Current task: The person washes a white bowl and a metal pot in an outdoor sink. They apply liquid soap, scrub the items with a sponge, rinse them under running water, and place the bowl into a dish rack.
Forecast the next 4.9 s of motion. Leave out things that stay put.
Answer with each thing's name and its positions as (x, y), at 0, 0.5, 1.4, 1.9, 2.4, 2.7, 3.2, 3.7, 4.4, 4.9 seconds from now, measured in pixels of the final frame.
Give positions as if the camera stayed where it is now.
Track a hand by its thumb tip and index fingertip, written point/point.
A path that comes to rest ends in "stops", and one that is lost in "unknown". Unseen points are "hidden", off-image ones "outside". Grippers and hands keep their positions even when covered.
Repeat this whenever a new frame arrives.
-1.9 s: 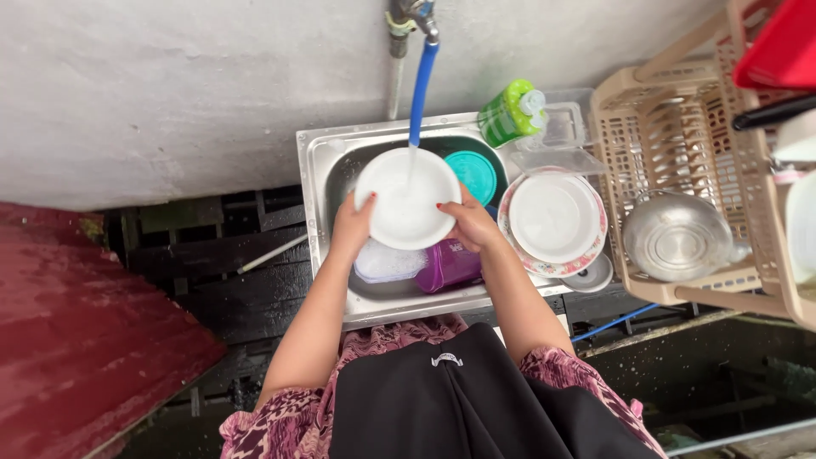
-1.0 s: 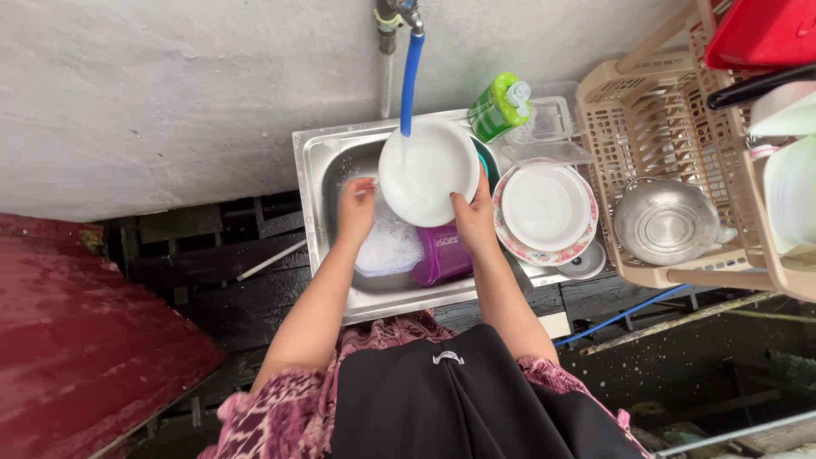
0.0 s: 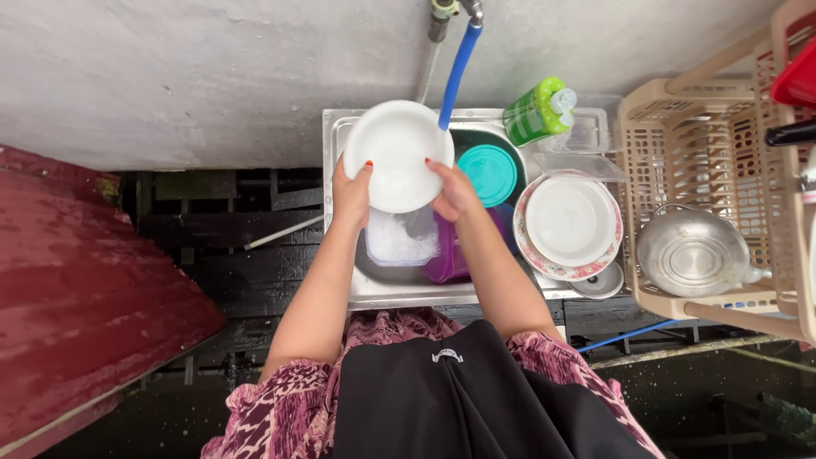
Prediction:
white bowl: (399, 157) (426, 165) (441, 182) (406, 176) (427, 169) (434, 166) (439, 178) (451, 174) (426, 173) (402, 195)
left hand: (375, 161)/(355, 148) (408, 159)/(387, 150) (430, 161)/(405, 153) (397, 153)/(363, 142) (391, 141)/(402, 149) (404, 171)/(391, 150) (405, 169)/(398, 178) (397, 164)/(413, 172) (399, 179)/(390, 142) (363, 196)/(405, 195)
right hand: (424, 161)/(426, 143) (453, 178)/(450, 139) (483, 180)/(482, 165) (445, 166)/(437, 164) (444, 189)/(438, 176) (432, 216)/(431, 190) (464, 192)/(478, 172) (473, 195)/(487, 170) (456, 191)/(446, 185) (455, 183)/(414, 188)

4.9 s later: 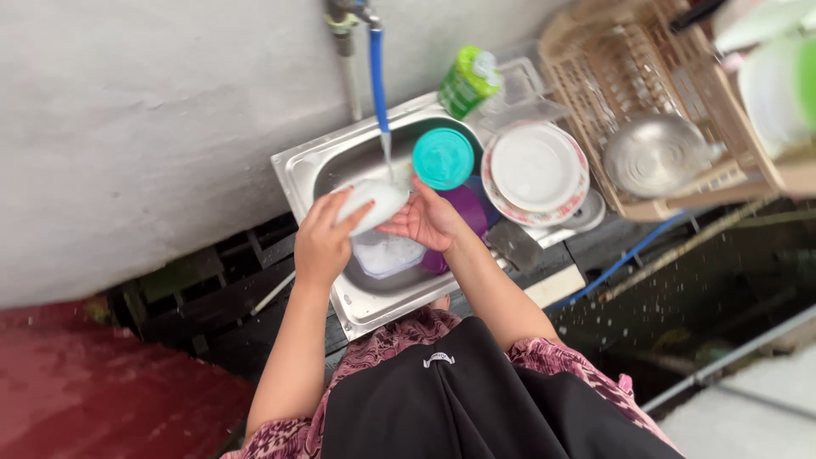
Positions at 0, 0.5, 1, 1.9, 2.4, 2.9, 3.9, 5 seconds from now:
white bowl: (371, 205) (448, 205) (572, 159) (615, 74) (635, 36) (508, 160) (349, 232) (587, 152)
left hand: (336, 220)/(373, 204) (402, 231)/(383, 197) (433, 222)/(430, 198) (429, 206)/(433, 198) (431, 204)/(435, 196) (414, 173)/(438, 172) (312, 228)/(314, 230) (546, 183)/(535, 150)
right hand: (415, 176)/(381, 195) (488, 225)/(483, 201) (600, 196)/(611, 172) (667, 38)/(669, 24) (669, 47)/(675, 42) (554, 144)/(545, 136) (345, 163)/(350, 173) (614, 187)/(631, 155)

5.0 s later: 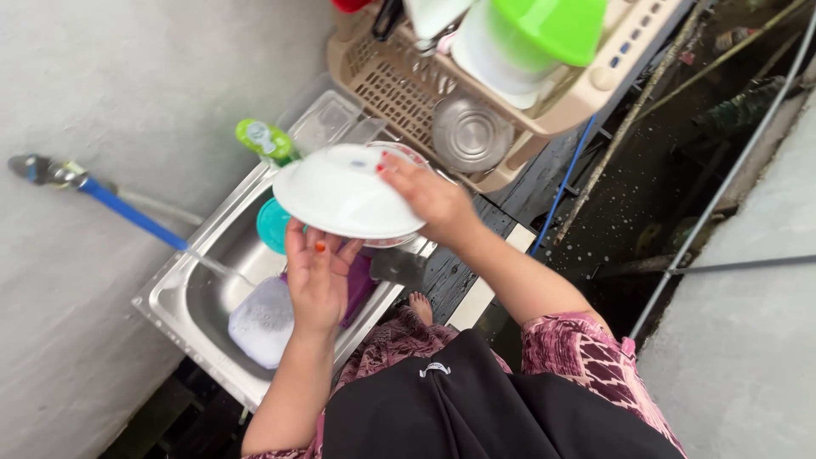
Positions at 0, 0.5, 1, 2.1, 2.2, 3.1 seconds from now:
left hand: (317, 242)/(305, 210) (352, 224)/(350, 203) (350, 215)/(348, 199) (296, 258)/(292, 239) (285, 268)/(284, 251) (219, 341)/(221, 326)

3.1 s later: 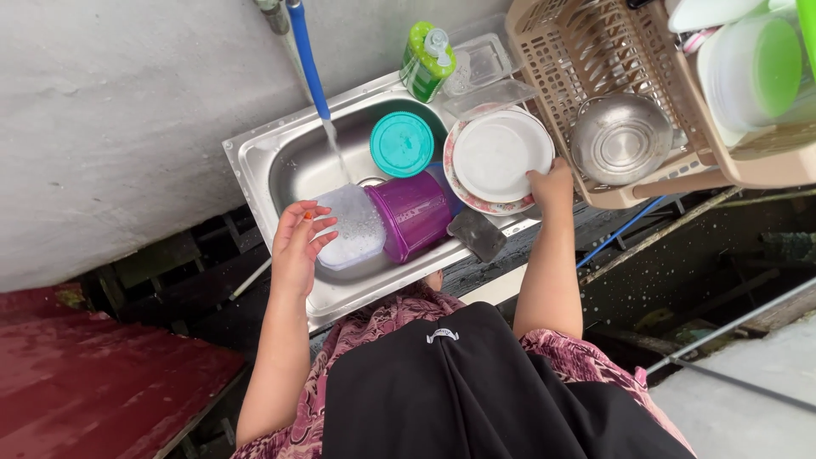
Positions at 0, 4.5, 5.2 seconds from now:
white bowl: (502, 156) (402, 151) (570, 221)
worn brown two-handled wok: hidden (190, 332) (258, 241)
metal saucepan with black handle: hidden (202, 329) (262, 240)
left hand: (308, 218)/(314, 205) (230, 390)/(217, 355) (265, 310)/(274, 287)
right hand: (524, 174)/(541, 168) (429, 179)/(439, 162) (561, 259)/(553, 237)

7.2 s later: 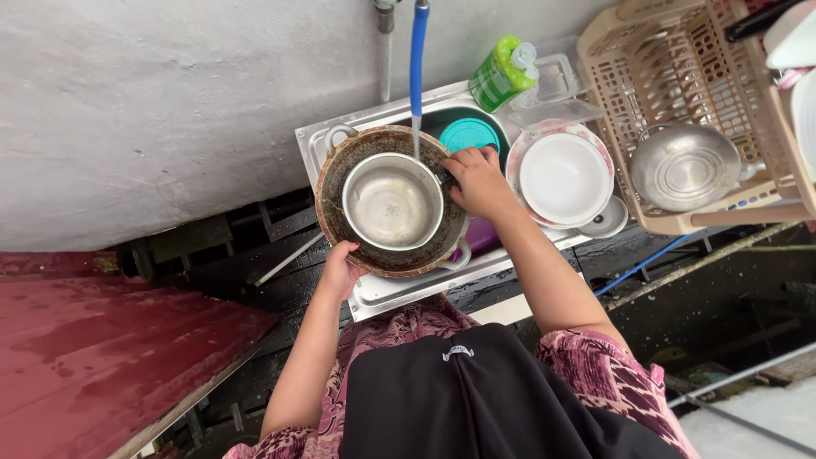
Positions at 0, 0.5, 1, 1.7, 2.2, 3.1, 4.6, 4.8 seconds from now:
worn brown two-handled wok: (390, 201) (385, 183) (362, 160) (356, 157) stops
metal saucepan with black handle: (393, 201) (403, 167) (412, 145) (435, 153) (448, 154) (444, 145) (434, 165) (432, 170)
left hand: (357, 245)/(365, 239) (360, 216)/(369, 217) (363, 196)/(365, 212) (352, 238)/(349, 224) (390, 183)/(399, 174) (397, 174)/(397, 176) (353, 202)/(358, 194) (356, 208)/(360, 199)
right hand: (457, 189)/(446, 167) (461, 192)/(464, 178) (467, 189)/(471, 175) (494, 195)/(500, 176) (507, 193)/(513, 173) (506, 179)/(508, 161) (488, 202)/(490, 187) (486, 206)/(489, 191)

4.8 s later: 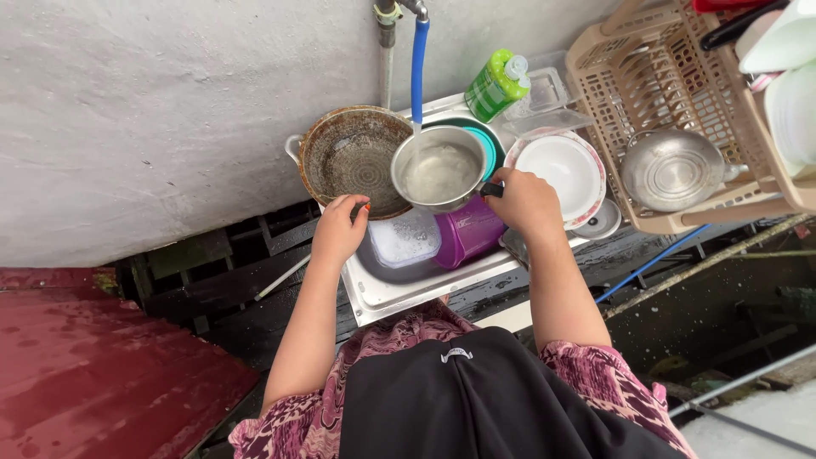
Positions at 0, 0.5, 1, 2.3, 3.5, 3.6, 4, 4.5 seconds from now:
metal saucepan with black handle: (437, 168) (438, 176) (639, 282) (436, 160) (424, 184) (425, 187) (441, 187) (427, 186)
left hand: (364, 207)/(367, 200) (375, 214)/(380, 207) (437, 225)/(447, 221) (443, 217)/(446, 218) (428, 236)/(429, 244) (420, 238)/(422, 245) (406, 229)/(414, 238) (394, 234)/(401, 243)
right hand: (490, 202)/(493, 187) (478, 228)/(484, 213) (607, 347)/(622, 345) (435, 240)/(445, 214) (483, 194)/(476, 196) (482, 179)/(473, 183) (491, 112)/(482, 112) (464, 130)/(456, 130)

